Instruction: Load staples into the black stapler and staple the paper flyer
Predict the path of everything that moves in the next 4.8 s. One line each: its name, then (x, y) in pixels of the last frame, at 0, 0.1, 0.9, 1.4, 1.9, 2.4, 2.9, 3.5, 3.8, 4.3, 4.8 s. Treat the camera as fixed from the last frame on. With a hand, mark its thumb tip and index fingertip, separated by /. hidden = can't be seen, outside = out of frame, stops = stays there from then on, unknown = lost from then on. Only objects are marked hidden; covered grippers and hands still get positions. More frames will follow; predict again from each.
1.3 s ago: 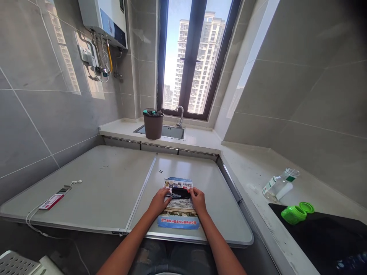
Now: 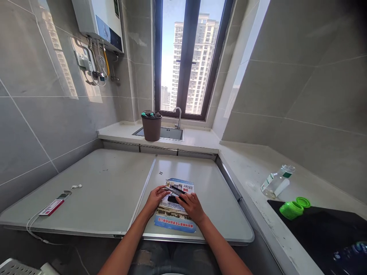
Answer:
black stapler: (176, 194) (175, 195) (180, 193) (182, 195) (179, 193) (183, 195) stops
left hand: (168, 192)/(167, 186) (167, 192)/(167, 187) (167, 192)/(167, 190) (171, 199)/(168, 192) (171, 200)/(168, 194) (172, 203)/(170, 197) (169, 193)/(168, 199) (164, 183)/(164, 189) (163, 177)/(164, 170) (158, 181)/(161, 181) (167, 192)/(170, 192)
right hand: (182, 201)/(175, 199) (182, 202)/(175, 199) (188, 197)/(183, 191) (186, 198)/(183, 191) (180, 199)/(176, 197) (175, 201)/(172, 204) (203, 185)/(200, 185) (202, 193)/(200, 192) (203, 193)/(200, 192) (203, 193)/(200, 193) (189, 193)/(188, 187)

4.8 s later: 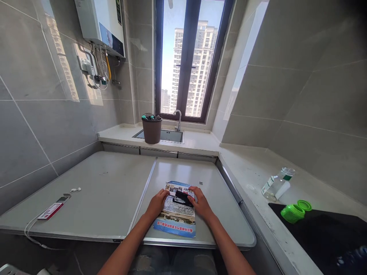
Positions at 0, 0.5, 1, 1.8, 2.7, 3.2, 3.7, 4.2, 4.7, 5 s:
black stapler: (183, 198) (180, 201) (180, 203) (187, 200) (183, 206) (182, 207) (209, 198) (196, 210) (191, 207) (190, 211)
left hand: (167, 195)/(170, 195) (168, 198)/(170, 195) (170, 200)/(171, 200) (171, 202)/(175, 202) (170, 209)/(170, 210) (171, 208)/(169, 209) (172, 208)/(172, 206) stops
right hand: (189, 196)/(188, 190) (182, 205)/(179, 196) (182, 206)/(179, 197) (186, 202)/(186, 194) (182, 212)/(181, 202) (181, 212)/(180, 202) (207, 198)/(209, 193) (195, 214)/(192, 206) (189, 214)/(187, 208) (190, 219)/(186, 213)

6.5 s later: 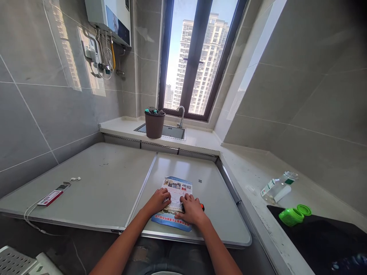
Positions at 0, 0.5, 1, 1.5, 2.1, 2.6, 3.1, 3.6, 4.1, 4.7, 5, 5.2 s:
black stapler: (192, 206) (198, 207) (191, 207) (202, 192) (177, 192) (200, 195) (203, 197) (204, 199) (204, 199) (204, 199) (204, 199) (197, 198)
paper flyer: (174, 204) (175, 203) (175, 203) (178, 203) (174, 204) (197, 204) (201, 207) (202, 207) (202, 207) (202, 209) (202, 209) (195, 207)
left hand: (169, 201)/(170, 201) (169, 201)/(170, 201) (169, 200)/(170, 201) (167, 199)/(172, 201) (162, 195)/(166, 197) stops
right hand: (176, 215)/(180, 203) (177, 207)/(180, 201) (190, 211)/(189, 205) (204, 195)/(204, 191) (179, 195)/(180, 190) (199, 196)/(201, 191) (203, 197)/(205, 193) (220, 199)/(220, 204) (217, 201)/(214, 199) (215, 197)/(209, 193) (205, 186)/(201, 181) (195, 186)/(192, 181)

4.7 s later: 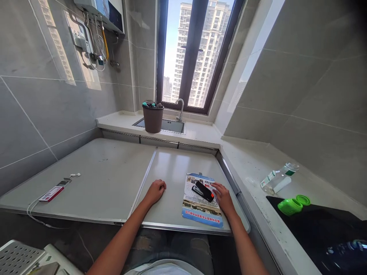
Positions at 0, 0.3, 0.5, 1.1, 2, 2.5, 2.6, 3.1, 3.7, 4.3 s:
black stapler: (203, 191) (203, 191) (197, 190) (168, 185) (170, 185) (170, 185) (170, 185) (170, 184) (183, 190) (183, 190)
paper flyer: (202, 200) (202, 200) (195, 198) (168, 193) (169, 193) (169, 193) (169, 193) (168, 194) (179, 200) (179, 200)
left hand: (161, 188)/(165, 190) (161, 188)/(165, 190) (162, 186)/(166, 188) (156, 181)/(158, 177) (155, 183)/(159, 180) (155, 183)/(159, 181) (155, 183)/(159, 181) (156, 183)/(160, 182) (167, 190)/(171, 187) (171, 195)/(173, 191)
right hand: (214, 189)/(209, 185) (205, 179)/(201, 174) (194, 179)/(191, 174) (167, 175)/(164, 167) (211, 186)/(211, 189) (212, 186)/(211, 189) (212, 186)/(211, 189) (175, 187)/(176, 184) (185, 195)/(186, 188) (187, 192)/(186, 185)

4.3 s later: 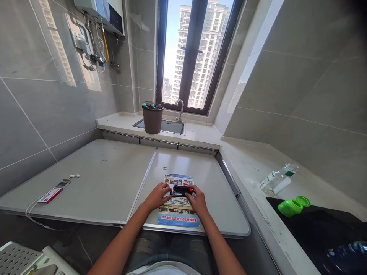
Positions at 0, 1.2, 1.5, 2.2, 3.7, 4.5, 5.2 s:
black stapler: (182, 191) (174, 191) (173, 190) (174, 190) (187, 194) stops
left hand: (171, 196)/(173, 192) (167, 187)/(167, 186) (164, 183)/(166, 186) (163, 183)/(165, 184) (167, 196)/(169, 191) (167, 188)/(167, 189) (164, 175)/(164, 178)
right hand: (187, 193)/(186, 186) (183, 197)/(172, 191) (176, 197)/(168, 192) (182, 195)/(173, 191) (168, 196)/(165, 193) (202, 176)/(202, 176) (205, 191)/(205, 194)

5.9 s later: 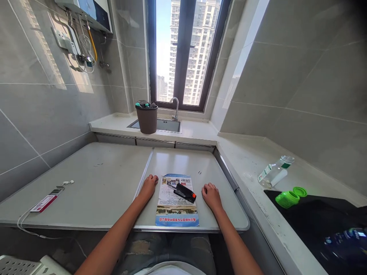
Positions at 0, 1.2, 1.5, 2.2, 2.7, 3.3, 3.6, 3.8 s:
left hand: (156, 181)/(158, 180) (158, 184)/(162, 180) (159, 182)/(160, 182) (172, 188)/(173, 189) (175, 193)/(175, 193) stops
right hand: (204, 188)/(204, 192) (184, 195)/(182, 185) (184, 195)/(182, 186) (184, 196)/(182, 190) (184, 197)/(182, 192) (184, 197)/(183, 191) (185, 195)/(185, 189) (188, 191)/(188, 187)

